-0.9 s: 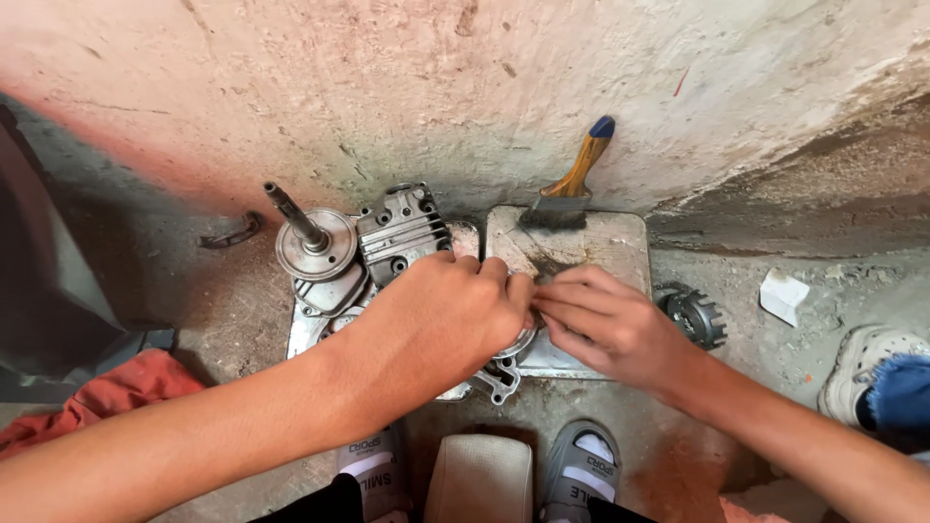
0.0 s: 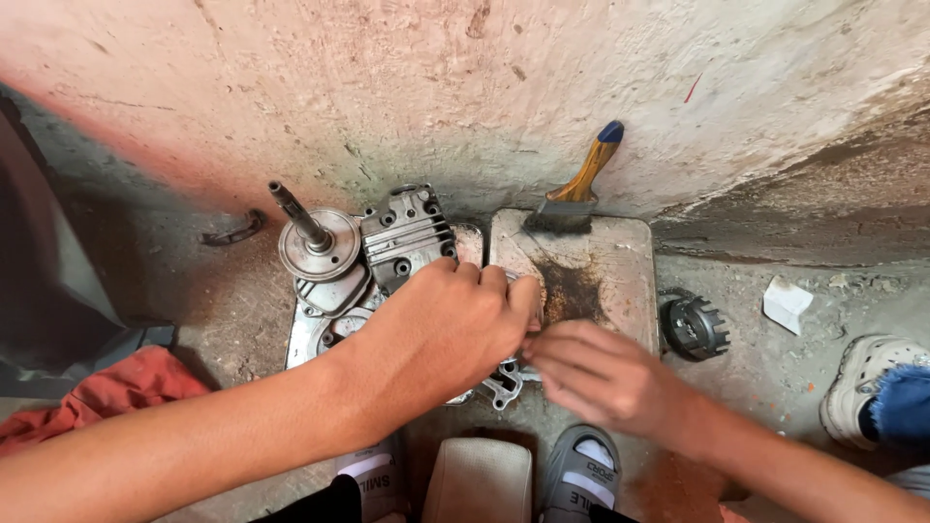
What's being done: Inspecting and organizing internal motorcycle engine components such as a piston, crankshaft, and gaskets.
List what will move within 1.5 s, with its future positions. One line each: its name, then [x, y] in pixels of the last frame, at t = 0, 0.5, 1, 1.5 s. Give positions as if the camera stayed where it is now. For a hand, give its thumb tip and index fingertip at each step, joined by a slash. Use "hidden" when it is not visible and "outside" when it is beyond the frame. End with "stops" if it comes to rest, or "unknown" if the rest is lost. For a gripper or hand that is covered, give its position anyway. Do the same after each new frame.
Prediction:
left hand: [518, 322]/[490, 307] [498, 318]/[492, 301] [512, 321]/[490, 306] [513, 315]/[490, 300]
right hand: [537, 366]/[530, 356] [555, 350]/[545, 325] [539, 377]/[532, 363] [534, 368]/[527, 349]

